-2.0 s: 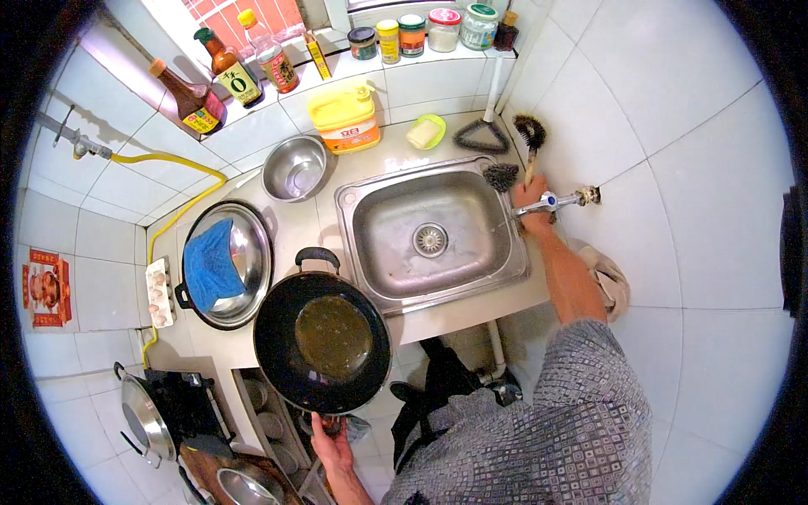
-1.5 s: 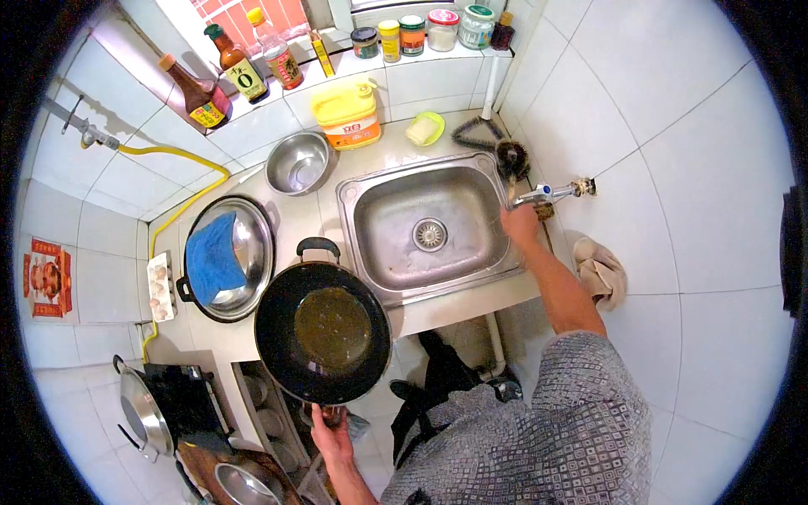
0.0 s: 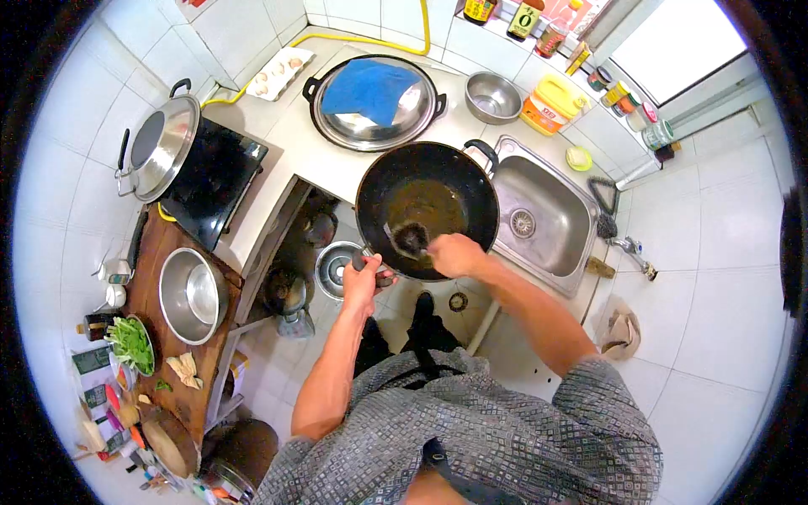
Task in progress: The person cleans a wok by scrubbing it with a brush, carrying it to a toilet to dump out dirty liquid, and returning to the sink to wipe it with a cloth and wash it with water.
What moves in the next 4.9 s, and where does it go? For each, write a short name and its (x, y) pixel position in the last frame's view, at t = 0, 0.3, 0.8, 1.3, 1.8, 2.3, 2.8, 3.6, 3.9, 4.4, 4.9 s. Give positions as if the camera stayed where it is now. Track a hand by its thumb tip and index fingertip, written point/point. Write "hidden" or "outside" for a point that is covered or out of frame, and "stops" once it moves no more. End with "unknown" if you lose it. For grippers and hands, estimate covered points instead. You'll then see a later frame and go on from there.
black two-handled wok: (427, 211) (426, 212) (427, 212) (427, 212) (425, 213) (424, 213) (420, 210) (412, 216) stops
wooden-handled scrub brush: (418, 244) (443, 199) (428, 196) (410, 212) (449, 219) (455, 241) (398, 186) (403, 200) (451, 188) (437, 198) (448, 196)
right hand: (438, 258)/(437, 257) (457, 218)/(461, 216) (445, 215)/(447, 212) (426, 226)/(426, 228) (464, 235)/(464, 235) (466, 250)/(472, 252) (402, 187)/(402, 197) (437, 203)/(429, 198) (476, 199)/(475, 195) (456, 212)/(458, 210) (466, 205)/(470, 206)

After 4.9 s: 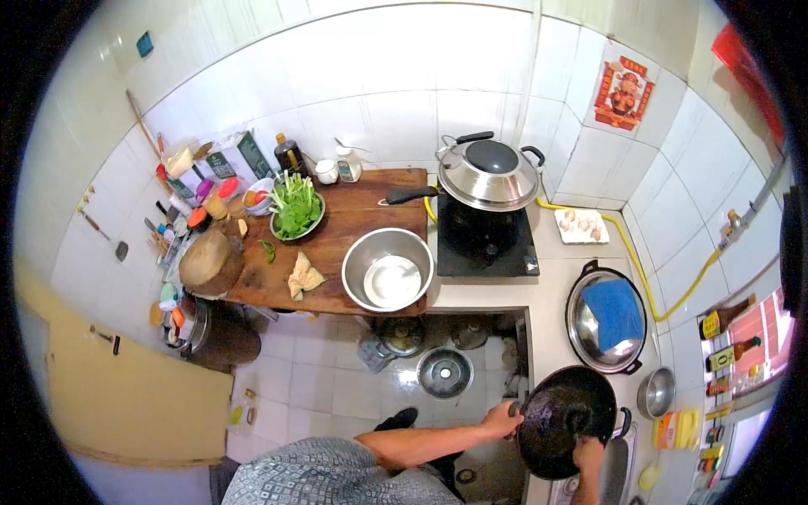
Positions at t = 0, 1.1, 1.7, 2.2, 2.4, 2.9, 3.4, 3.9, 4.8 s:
wooden-handled scrub brush: (578, 427) (540, 460) (551, 412) (584, 438) (562, 408) (559, 417) (568, 410) (567, 410) (543, 432)
right hand: (580, 442)/(580, 445) (548, 468)/(549, 467) (550, 429)/(550, 429) (584, 454)/(587, 454) (567, 428)/(568, 424) (565, 433)/(566, 430) (571, 427)/(572, 423) (571, 425)/(573, 424) (549, 454)/(545, 455)

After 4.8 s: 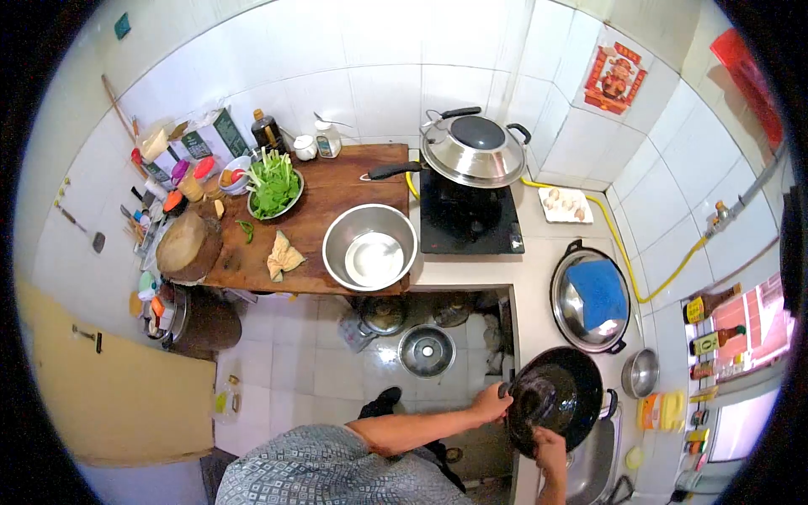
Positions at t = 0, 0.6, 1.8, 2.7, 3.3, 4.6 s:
black two-handled wok: (555, 401) (559, 404) (559, 409) (556, 407) (556, 407) (545, 483)
wooden-handled scrub brush: (532, 412) (566, 420) (579, 457) outside stops
left hand: (512, 398)/(508, 394) (511, 400)/(505, 398) (507, 405)/(502, 402) (503, 408)/(501, 404) (499, 412)/(501, 406) (491, 430)/(495, 425)
right hand: (538, 434)/(534, 434) (565, 448)/(559, 442) (559, 482)/(561, 473) outside outside outside

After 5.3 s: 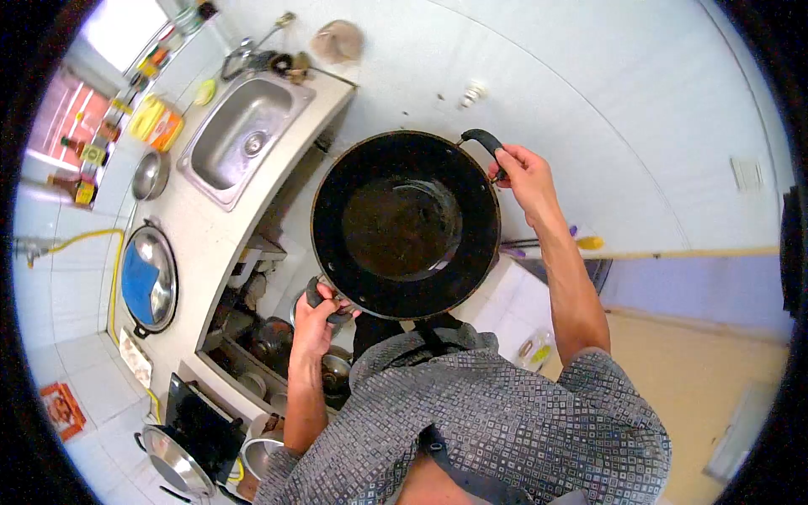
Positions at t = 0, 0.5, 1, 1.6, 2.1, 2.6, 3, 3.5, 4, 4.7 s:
black two-handled wok: (405, 225) (556, 301) (614, 359) (647, 359) (672, 301) (684, 231) (691, 173) (687, 122) (680, 96) (671, 70)
left hand: (336, 303)/(328, 299) (468, 331)/(466, 323) (581, 335)/(572, 332) (636, 322)/(626, 326) (662, 258)/(653, 263) (676, 189)/(666, 193) (675, 135)/(671, 141) (669, 85)/(665, 90) (664, 56)/(659, 56) (660, 37)/(654, 33)
right hand: (500, 152)/(493, 154) (628, 280)/(621, 277) (651, 379)/(646, 376) (666, 384)/(663, 382) (688, 332)/(684, 333) (699, 256)/(694, 258) (704, 193)/(703, 196) (702, 146)/(701, 148) (695, 117)/(695, 118) (686, 88)/(686, 88)

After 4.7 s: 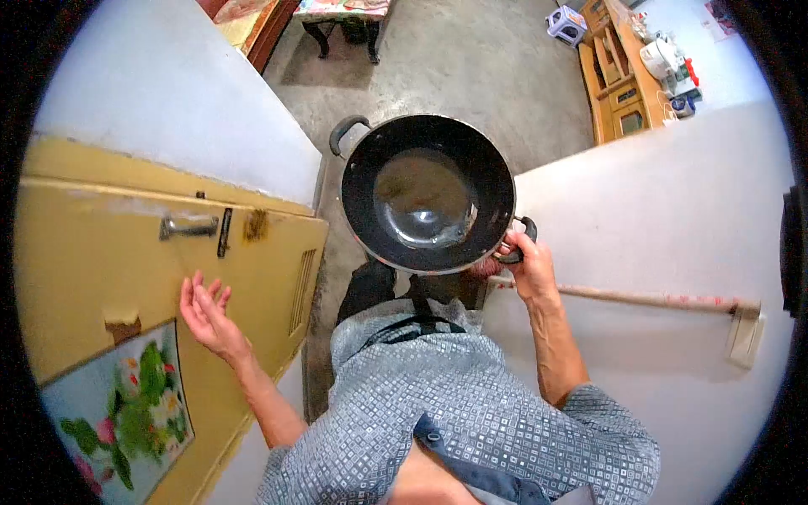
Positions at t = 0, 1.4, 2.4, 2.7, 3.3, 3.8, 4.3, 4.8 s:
black two-handled wok: (428, 193) (319, 121) (201, 298) (180, 301) (130, 297) (132, 289) (131, 291) (124, 274)
yellow door with lotus picture: (158, 328) (280, 464) (276, 480) (241, 492) stops
left hand: (197, 289)/(190, 279) (353, 347)/(345, 359) (323, 375)/(330, 371) (154, 360)/(157, 368) (127, 331)/(130, 333) (117, 314)/(118, 316) (110, 290)/(111, 290) (96, 251)/(98, 252)
right hand: (511, 232)/(510, 239) (372, 63)/(372, 70) (202, 242)/(208, 242) (179, 251)/(189, 246) (125, 259)/(138, 256) (140, 241)/(143, 247) (137, 256)/(141, 261) (136, 260)/(142, 261)

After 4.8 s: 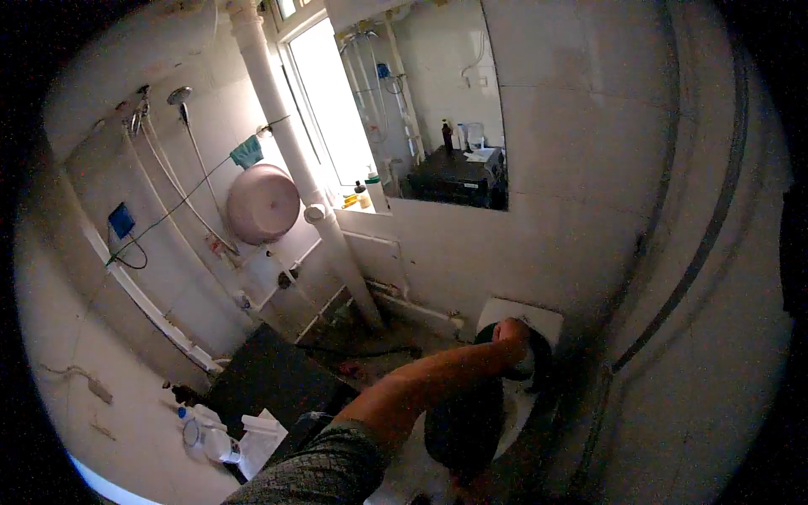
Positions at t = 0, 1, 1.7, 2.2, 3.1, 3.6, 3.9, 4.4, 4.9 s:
black two-handled wok: (465, 420) (413, 466) outside outside hidden hidden hidden hidden outside
left hand: (523, 350)/(520, 348) (356, 421)/(352, 414) outside unknown
right hand: (483, 446)/(479, 451) (478, 485)/(488, 481) outside outside unknown

